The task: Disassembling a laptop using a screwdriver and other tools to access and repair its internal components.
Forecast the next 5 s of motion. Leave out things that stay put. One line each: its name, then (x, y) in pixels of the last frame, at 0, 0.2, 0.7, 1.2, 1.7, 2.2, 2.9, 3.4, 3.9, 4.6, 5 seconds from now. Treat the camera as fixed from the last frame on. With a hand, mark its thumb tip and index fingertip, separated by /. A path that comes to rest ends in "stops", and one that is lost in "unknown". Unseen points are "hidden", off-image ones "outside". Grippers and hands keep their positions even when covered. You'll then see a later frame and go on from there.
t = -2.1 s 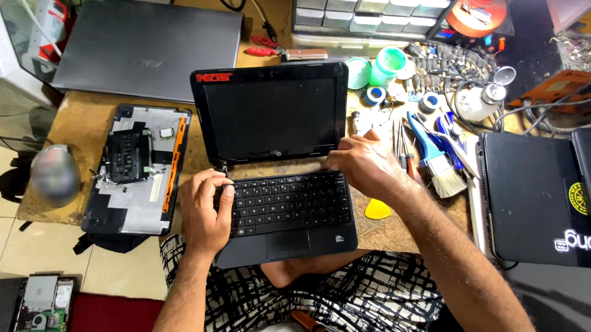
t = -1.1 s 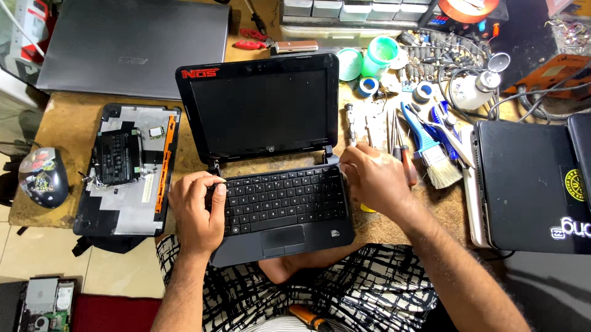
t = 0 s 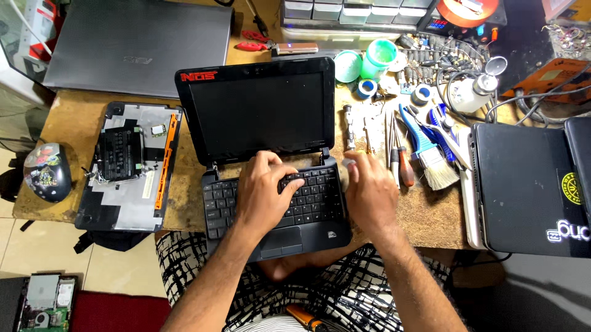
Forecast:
small black HP netbook with red sticker: (268, 162) (268, 165) (269, 167) (266, 183) (259, 165) (260, 171) (260, 172) (258, 171) (252, 171) stops
silver and black precision screwdriver: (349, 131) (349, 131) (349, 131) (349, 131) (344, 129) (339, 127) (317, 165) (278, 166) (265, 166) (236, 166) (233, 166)
left hand: (301, 184)/(294, 173) (291, 183)/(290, 166) (196, 246)/(218, 227) (175, 245)/(190, 217) (188, 149)/(191, 169) (200, 155)/(203, 171) (203, 164)/(207, 171) (201, 164)/(207, 168) (197, 163)/(202, 172) (198, 164)/(197, 176) (198, 163)/(196, 175)
right hand: (350, 167)/(344, 154) (373, 154)/(369, 134) (351, 123)/(352, 107) (334, 133)/(334, 114) (346, 167)/(343, 152) (344, 147)/(354, 132) (346, 178)/(381, 156) (323, 184)/(334, 175) (331, 187)/(325, 180) (330, 177)/(323, 173) (323, 176)/(324, 172)

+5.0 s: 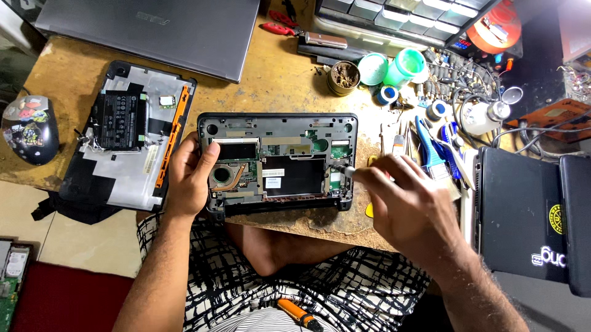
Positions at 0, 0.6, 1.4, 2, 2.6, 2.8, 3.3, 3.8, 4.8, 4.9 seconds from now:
small black HP netbook with red sticker: (278, 165) (282, 166) (282, 166) (282, 166) (287, 165) (291, 150) (302, 143) (296, 148) (289, 152) (288, 152)
black netbook keyboard: hidden hidden hidden hidden hidden hidden (301, 151) (298, 174) (289, 191) (289, 191)
silver and black precision screwdriver: (358, 174) (387, 187) (352, 186) (410, 167) (373, 151) (380, 129) (413, 123) (398, 86) (274, 180) (261, 187)
left hand: (217, 147)/(213, 159) (206, 153)/(187, 124) (259, 181)/(258, 173) (156, 138)/(150, 128) (213, 137)/(221, 151) (203, 152)/(216, 151) (218, 160)/(223, 149) (213, 215)/(225, 210) (243, 241)/(212, 195) (245, 243)/(209, 199)
right hand: (358, 181)/(361, 177) (383, 192)/(386, 192) (348, 194)/(361, 184) (413, 165)/(411, 158) (357, 150)/(353, 144) (371, 141)/(365, 132) (392, 124)/(389, 118) (382, 86)/(382, 101) (266, 194)/(273, 172) (250, 213)/(260, 175)

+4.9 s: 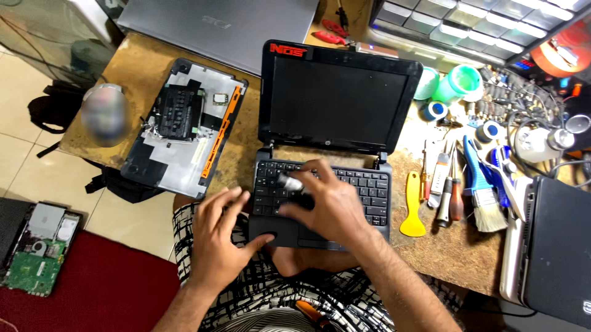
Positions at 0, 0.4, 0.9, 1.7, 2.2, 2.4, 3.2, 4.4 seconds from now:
black netbook keyboard: (320, 193) (320, 193) (320, 193) (319, 191) (321, 189) (321, 190) (326, 237) (332, 181)
silver and black precision screwdriver: (294, 185) (268, 245) (311, 233) (382, 192) (372, 163) (376, 159) (400, 192) (361, 218)
left hand: (273, 238)/(245, 190) (259, 241)/(247, 201) (273, 191)/(255, 201) (282, 189)/(276, 162) (333, 184)/(320, 165) (353, 200)/(339, 165) (329, 254)/(339, 250) (343, 172)/(340, 154)
right hand: (280, 209)/(294, 174) (267, 219)/(270, 219) (312, 214)/(312, 210) (378, 191)/(384, 175) (375, 173)/(377, 169) (376, 168)/(382, 168) (386, 196)/(384, 190) (363, 225)/(360, 215)

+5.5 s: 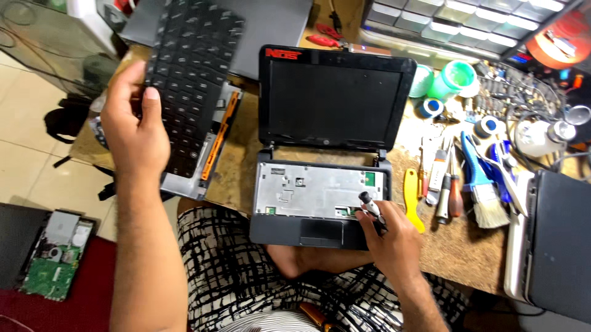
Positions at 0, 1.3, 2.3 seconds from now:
black netbook keyboard: (189, 85) (185, 134) (185, 134)
silver and black precision screwdriver: (372, 208) (376, 198) (396, 181)
blue-handled paintbrush: (479, 182) (479, 182) (484, 170)
left hand: (154, 91)/(150, 67) (285, 163)/(260, 127) (272, 149)/(257, 121)
right hand: (360, 214)/(369, 210) (380, 211)/(384, 194) (467, 169)/(479, 156)

